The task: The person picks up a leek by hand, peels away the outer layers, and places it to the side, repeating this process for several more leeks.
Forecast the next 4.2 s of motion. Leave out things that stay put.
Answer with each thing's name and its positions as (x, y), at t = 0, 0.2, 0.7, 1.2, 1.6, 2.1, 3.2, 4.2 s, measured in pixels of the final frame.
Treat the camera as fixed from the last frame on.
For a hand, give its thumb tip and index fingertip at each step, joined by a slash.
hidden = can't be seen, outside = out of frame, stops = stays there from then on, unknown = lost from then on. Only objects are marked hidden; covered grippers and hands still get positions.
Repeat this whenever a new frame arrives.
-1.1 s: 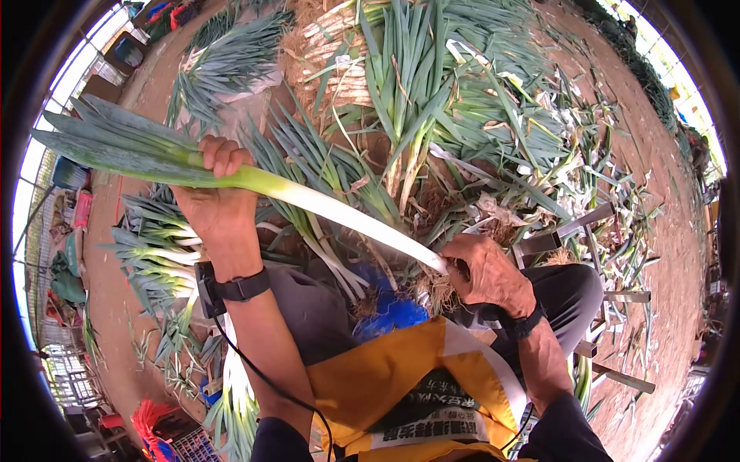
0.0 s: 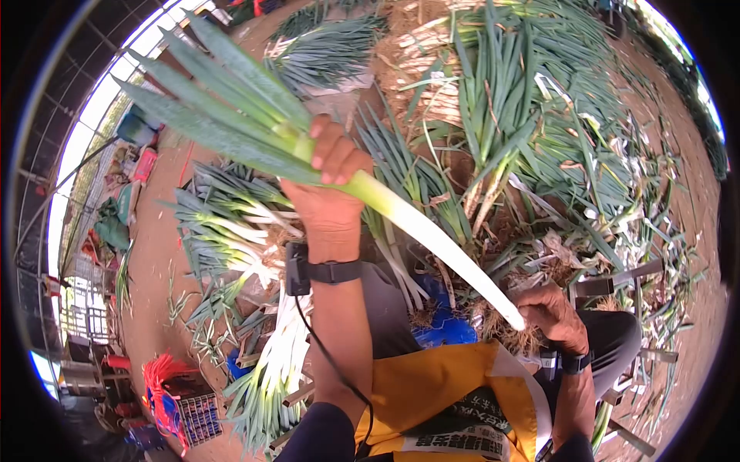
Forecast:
peeled leek with white stalk: (368, 189) (367, 193) (350, 200) (350, 202) (361, 171) (379, 166) (327, 166) (712, 268)
left hand: (278, 140)/(309, 132) (290, 148)/(309, 133) (301, 129)/(301, 148) (292, 133)/(297, 149) (282, 131)/(312, 138) (326, 125)/(328, 115) (264, 147)/(268, 128) (564, 236)/(564, 248)
right hand: (523, 317)/(514, 311) (516, 319)/(512, 313) (508, 316)/(502, 321) (511, 290)/(506, 293) (596, 252)/(602, 236) (523, 286)/(528, 273) (575, 268)/(578, 262) unknown

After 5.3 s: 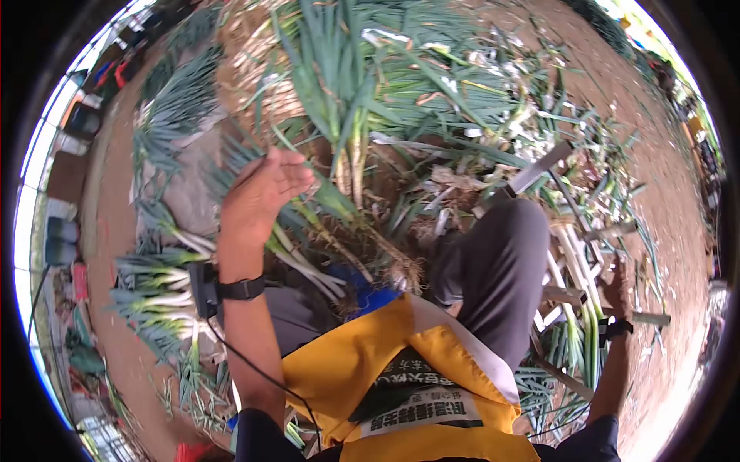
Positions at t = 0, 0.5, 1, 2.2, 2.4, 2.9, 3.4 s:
leek with dirty outer skin: (340, 206) (340, 206) (340, 208) (248, 180) (247, 181) (244, 189) (208, 201)
left hand: (270, 151)/(295, 158) (223, 157)/(254, 158) (179, 178)/(202, 173) (213, 160)/(221, 151) (203, 159)/(215, 146) (204, 166)/(216, 152) (143, 198)/(161, 185)
right hand: (602, 276)/(616, 251) (392, 184)/(393, 181) (367, 239)/(375, 232) (315, 253)/(307, 232) (284, 225)/(281, 199) (279, 229)/(276, 211) (465, 129)/(462, 120)

